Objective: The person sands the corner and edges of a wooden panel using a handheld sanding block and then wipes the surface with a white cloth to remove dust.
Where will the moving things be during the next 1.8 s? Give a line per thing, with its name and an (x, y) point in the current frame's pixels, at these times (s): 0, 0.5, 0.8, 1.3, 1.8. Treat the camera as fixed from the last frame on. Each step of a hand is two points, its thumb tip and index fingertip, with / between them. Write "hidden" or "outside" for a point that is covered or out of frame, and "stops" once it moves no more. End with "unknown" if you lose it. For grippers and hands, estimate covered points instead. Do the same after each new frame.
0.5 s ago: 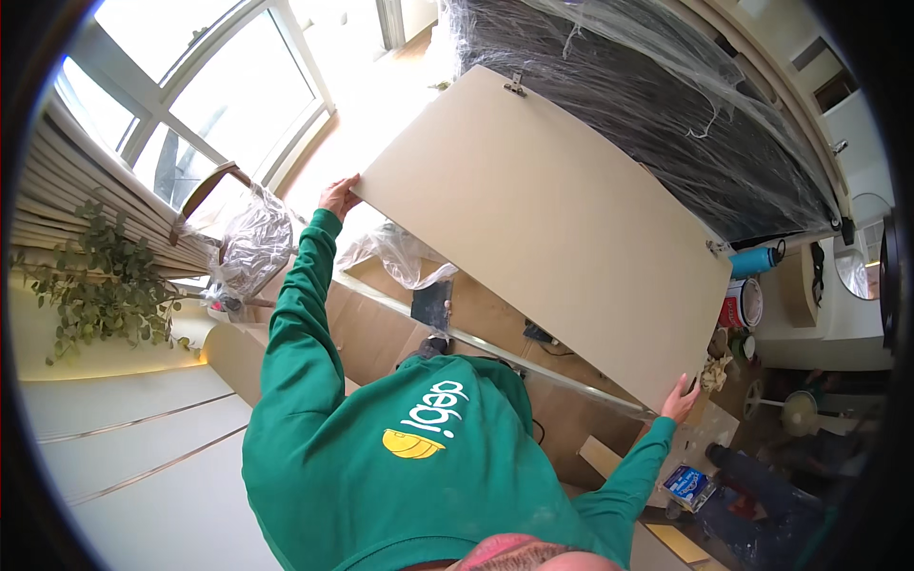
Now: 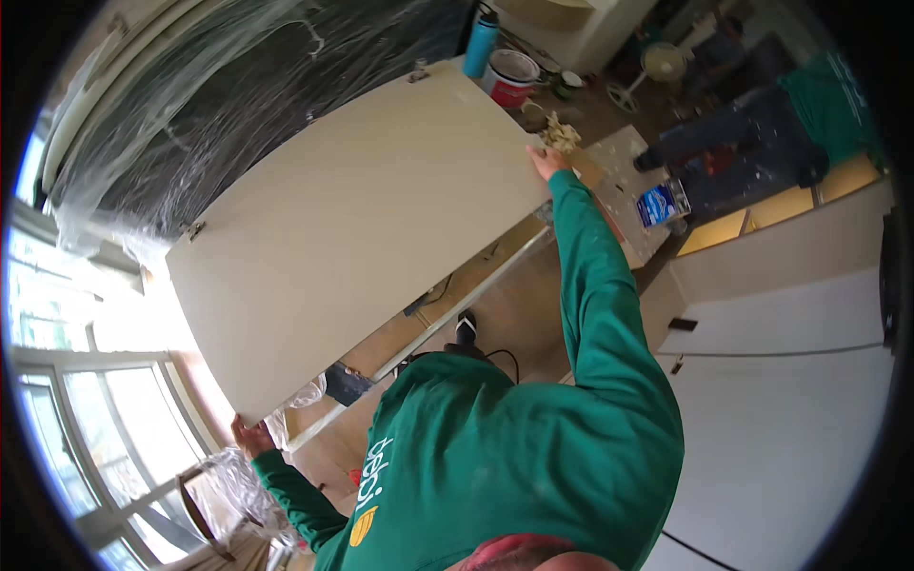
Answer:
beige wooden panel with hinges: (350, 228) (357, 218) (365, 204) (404, 192) (404, 192)
gray sanding block: hidden (524, 204) (524, 204) (542, 222) (561, 242)
left hand: (232, 417)/(237, 410) (214, 438)/(223, 429) (228, 422)/(239, 410) (334, 374)/(326, 376) (555, 215)/(548, 173)
right hand: (527, 146)/(545, 149) (537, 224)/(541, 220) (509, 207)/(512, 192) (509, 203)/(505, 188) (577, 252)/(571, 246)

